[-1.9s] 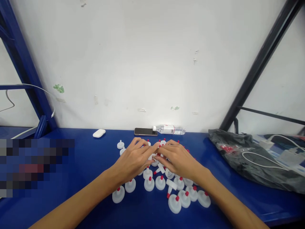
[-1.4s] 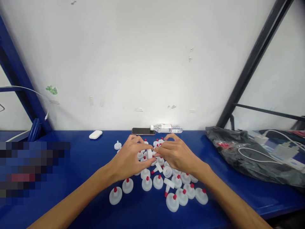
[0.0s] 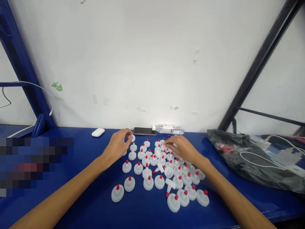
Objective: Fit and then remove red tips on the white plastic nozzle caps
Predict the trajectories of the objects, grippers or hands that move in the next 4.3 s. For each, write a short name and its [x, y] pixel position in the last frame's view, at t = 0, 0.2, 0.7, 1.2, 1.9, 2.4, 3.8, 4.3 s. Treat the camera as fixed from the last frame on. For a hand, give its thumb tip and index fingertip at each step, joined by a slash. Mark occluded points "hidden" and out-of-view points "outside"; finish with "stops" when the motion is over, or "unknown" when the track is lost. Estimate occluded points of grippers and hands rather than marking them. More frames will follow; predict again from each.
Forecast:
white plastic nozzle cap: [132, 138] [129, 141] [126, 145] [126, 145] hidden hidden hidden hidden
white plastic nozzle cap: [163, 147] [165, 143] [153, 151] [154, 152] [131, 133] [131, 139] hidden hidden
left hand: [132, 136]/[133, 137] [130, 138]/[131, 138] [154, 158]/[154, 146] [153, 155]/[159, 149] [135, 135]/[131, 131] [137, 141]/[134, 139] [150, 151]/[152, 143] [154, 152]/[154, 148]
right hand: [166, 145]/[164, 146] [168, 140]/[166, 141] [158, 149]/[157, 149] [158, 153]/[158, 156] [165, 148]/[162, 145] [168, 146]/[168, 146] [155, 153]/[162, 158] [159, 150]/[167, 158]

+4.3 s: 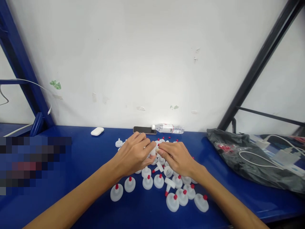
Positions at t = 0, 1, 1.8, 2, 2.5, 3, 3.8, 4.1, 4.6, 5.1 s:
white plastic nozzle cap: [154, 150] [130, 131] [130, 138] [130, 138] [128, 143] hidden hidden hidden hidden hidden
white plastic nozzle cap: hidden [168, 144] [168, 144] [168, 144] [171, 145] [158, 148] [154, 149] [155, 152] [153, 153] [136, 140]
small red nozzle tip: hidden hidden hidden hidden hidden [156, 145] [158, 145] [158, 146] [161, 155] hidden
left hand: [153, 152]/[154, 148] [132, 133]/[131, 128] [133, 139]/[132, 136] [133, 139]/[132, 137] [133, 140]/[132, 143] [155, 158]/[156, 141] [153, 153]/[156, 143] [154, 153]/[156, 149] [154, 155]/[152, 151] [141, 143]/[140, 138]
right hand: [159, 150]/[167, 158] [171, 137]/[175, 145] [169, 140]/[175, 148] [171, 139]/[169, 140] [169, 148]/[168, 143] [160, 146]/[156, 145] [157, 152]/[160, 157] [156, 155]/[161, 161] [162, 150]/[162, 155] [168, 148]/[170, 151]

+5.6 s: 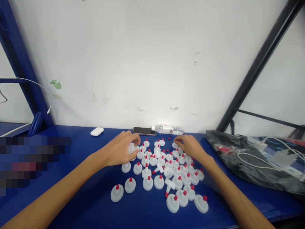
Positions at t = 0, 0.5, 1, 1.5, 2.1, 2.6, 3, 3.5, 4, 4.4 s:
white plastic nozzle cap: [175, 145] [158, 144] [154, 155] [137, 139] [131, 144] hidden hidden hidden hidden hidden
white plastic nozzle cap: hidden hidden hidden [162, 143] [162, 143] [165, 148] [158, 148] [154, 154] [150, 150] [139, 135]
small red nozzle tip: hidden [163, 142] [168, 140] [171, 139] hidden hidden hidden hidden hidden hidden
left hand: [138, 151]/[138, 147] [154, 159]/[155, 141] [153, 158]/[155, 152] [144, 144]/[141, 145] [142, 144]/[139, 149] [136, 147]/[139, 151] [153, 156]/[154, 140] [153, 158]/[157, 151] [152, 152]/[148, 156] [143, 137]/[141, 132]
right hand: [176, 142]/[175, 143] [163, 145]/[163, 145] [158, 157]/[160, 160] [172, 140]/[170, 141] [170, 141]/[164, 138] [167, 144]/[163, 142] [163, 145]/[160, 145] [158, 156]/[156, 157] [172, 141]/[165, 144] [169, 145]/[165, 143]

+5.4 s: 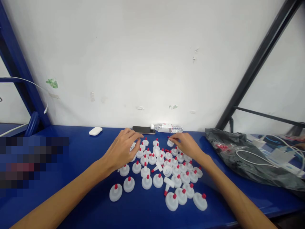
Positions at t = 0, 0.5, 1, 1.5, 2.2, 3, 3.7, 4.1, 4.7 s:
white plastic nozzle cap: hidden [156, 151] [152, 150] [143, 144] [148, 149] [132, 146] hidden hidden hidden
white plastic nozzle cap: hidden hidden hidden hidden hidden hidden [145, 135] [143, 143] [128, 133]
left hand: [139, 141]/[144, 138] [139, 143]/[144, 142] [156, 160]/[156, 142] [148, 148]/[146, 140] [155, 159]/[153, 141] [140, 139]/[143, 138] [148, 147]/[146, 131] [144, 144]/[145, 139] [136, 135]/[132, 139]
right hand: [170, 139]/[169, 140] [161, 147]/[154, 150] [157, 148]/[156, 146] [160, 145]/[159, 145] [156, 156]/[153, 147] [165, 142]/[165, 142] [148, 133]/[148, 134] [148, 139]/[152, 145] [164, 124]/[164, 132]

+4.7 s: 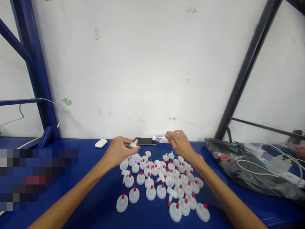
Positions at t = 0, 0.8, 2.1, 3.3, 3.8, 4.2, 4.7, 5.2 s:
white plastic nozzle cap: [134, 145] [134, 155] hidden hidden hidden hidden hidden hidden
white plastic nozzle cap: [148, 153] [148, 153] [146, 156] [143, 149] [139, 158] hidden hidden hidden
white plastic nozzle cap: hidden hidden hidden [166, 157] [158, 149] [159, 157] hidden hidden
white plastic nozzle cap: hidden hidden hidden hidden hidden hidden [151, 153] [145, 149]
left hand: [141, 146]/[137, 150] [139, 158]/[139, 157] [147, 161]/[147, 156] [144, 152]/[146, 145] [148, 156]/[149, 152] [145, 158]/[145, 161] [151, 150]/[151, 146] [151, 152]/[149, 146]
right hand: [165, 136]/[165, 143] [152, 150]/[146, 147] [152, 152]/[152, 157] [165, 156]/[164, 155] [159, 146]/[157, 149] [158, 147]/[157, 151] [149, 158]/[147, 150] [154, 148]/[151, 148]

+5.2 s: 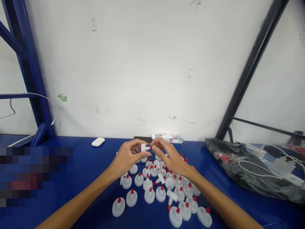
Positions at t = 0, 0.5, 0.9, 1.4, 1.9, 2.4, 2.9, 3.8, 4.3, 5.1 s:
white plastic nozzle cap: [144, 148] [149, 156] [138, 143] [141, 156] hidden hidden hidden hidden hidden hidden
white plastic nozzle cap: hidden hidden hidden hidden hidden [148, 160] [147, 155] [150, 158] [143, 155] hidden
white plastic nozzle cap: hidden hidden hidden hidden hidden hidden hidden hidden [164, 163] [154, 158]
left hand: [150, 152]/[148, 146] [156, 163]/[149, 159] [143, 143]/[139, 149] [147, 156]/[147, 157] [143, 160]/[146, 160] [145, 158]/[146, 161] [151, 160]/[151, 150] [157, 161]/[152, 164] [149, 156]/[149, 153] [156, 163]/[155, 155]
right hand: [153, 148]/[150, 148] [152, 154]/[155, 162] [173, 136]/[172, 141] [163, 146]/[161, 150] [155, 159]/[142, 155] [151, 159]/[147, 157] [152, 150]/[150, 149] [154, 153]/[157, 163] [167, 161]/[167, 162] [157, 154]/[156, 155]

